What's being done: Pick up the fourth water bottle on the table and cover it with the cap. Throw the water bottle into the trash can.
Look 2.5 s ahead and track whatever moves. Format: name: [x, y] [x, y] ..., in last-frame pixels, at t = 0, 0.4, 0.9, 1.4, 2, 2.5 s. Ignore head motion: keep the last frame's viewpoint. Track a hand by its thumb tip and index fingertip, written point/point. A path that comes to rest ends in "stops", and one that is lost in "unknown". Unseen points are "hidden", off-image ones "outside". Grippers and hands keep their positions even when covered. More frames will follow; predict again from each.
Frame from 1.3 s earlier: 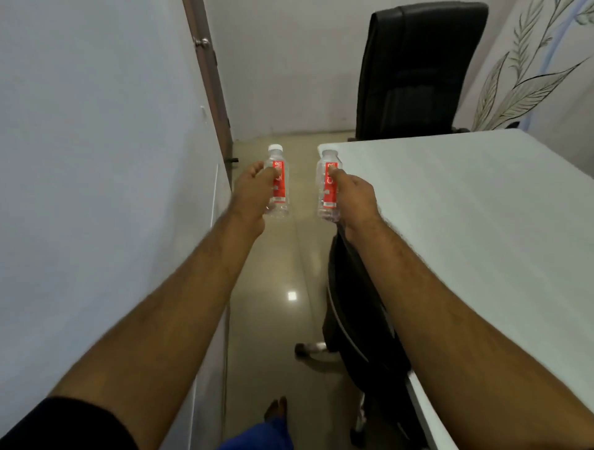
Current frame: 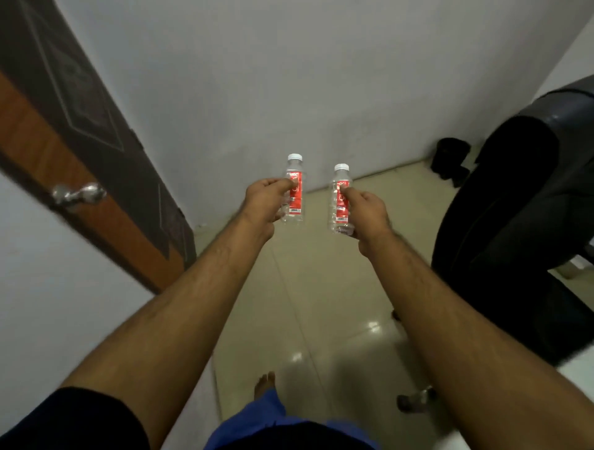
clear plastic bottle with red label: [294, 188] [338, 110] [405, 67] [454, 57] [473, 94] [456, 142]
clear plastic bottle with red label: [342, 199] [366, 124] [421, 80] [461, 67] [480, 96] [459, 141]
left hand: [295, 183]/[291, 183] [340, 106]/[336, 106] [406, 63]/[405, 64] [454, 52]/[455, 58] [473, 92]/[474, 94] [454, 140]/[452, 144]
right hand: [342, 187]/[341, 195] [368, 113]/[369, 121] [425, 70]/[428, 80] [466, 61]/[463, 68] [481, 97]/[482, 96] [462, 142]/[460, 141]

